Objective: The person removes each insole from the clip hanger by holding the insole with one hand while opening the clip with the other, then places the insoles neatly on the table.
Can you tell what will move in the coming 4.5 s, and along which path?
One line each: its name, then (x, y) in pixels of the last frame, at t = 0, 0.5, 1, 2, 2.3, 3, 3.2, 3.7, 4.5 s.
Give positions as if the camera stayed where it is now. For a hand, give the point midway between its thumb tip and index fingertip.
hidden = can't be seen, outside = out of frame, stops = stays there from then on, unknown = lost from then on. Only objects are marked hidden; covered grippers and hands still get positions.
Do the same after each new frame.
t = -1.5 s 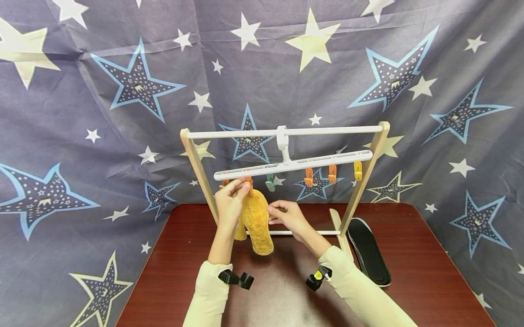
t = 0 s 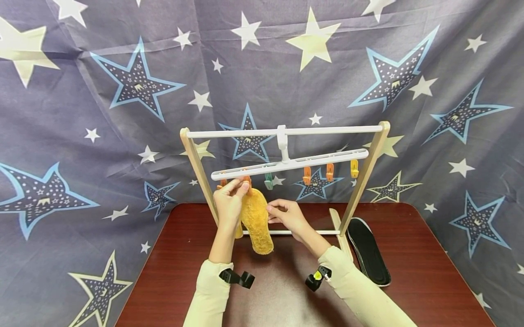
yellow insole: (258, 221) (257, 221) (258, 220) (260, 219) (260, 220) (261, 220) (261, 221) (265, 221) (281, 222)
right hand: (260, 207) (260, 207) (260, 206) (262, 205) (262, 206) (263, 206) (263, 206) (268, 207) (285, 209)

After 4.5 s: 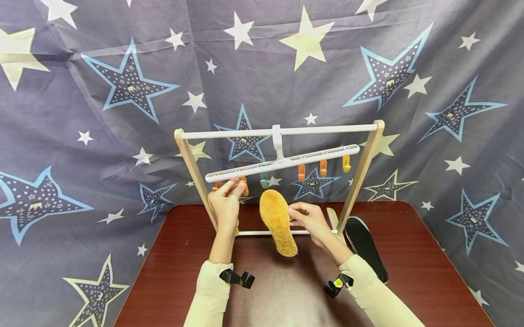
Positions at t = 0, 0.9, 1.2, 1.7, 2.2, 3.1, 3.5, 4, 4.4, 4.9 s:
yellow insole: (278, 223) (315, 213) (325, 211) (341, 211) (358, 214) (373, 225) (373, 233) (370, 240) stops
right hand: (281, 209) (320, 201) (331, 200) (347, 199) (362, 202) (377, 210) (374, 216) (370, 222) (367, 225) (364, 225)

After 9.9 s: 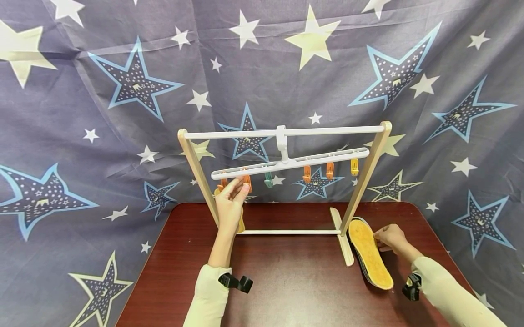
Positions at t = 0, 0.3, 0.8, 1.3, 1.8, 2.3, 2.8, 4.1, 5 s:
left hand: (240, 181) (241, 181) (241, 182) (238, 184) (213, 191) (209, 187) (213, 182) (223, 193) (222, 190)
right hand: (367, 236) (367, 236) (368, 235) (362, 230) (342, 223) (303, 212) (264, 205) (238, 211) (236, 212)

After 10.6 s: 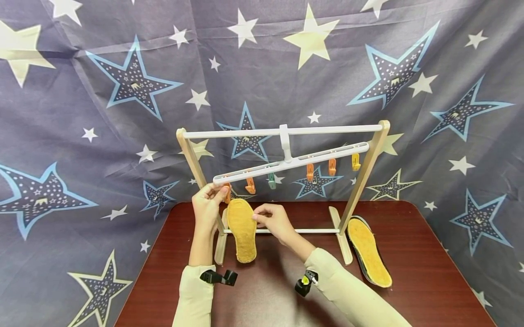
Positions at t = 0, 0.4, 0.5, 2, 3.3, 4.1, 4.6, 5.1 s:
yellow insole: (243, 231) (249, 230) (251, 230) (308, 217) (362, 217) (378, 234) (375, 241) (372, 246)
left hand: (222, 185) (221, 185) (221, 185) (214, 181) stops
right hand: (247, 216) (253, 214) (255, 214) (314, 202) (370, 200) (375, 211) (370, 217) (366, 221)

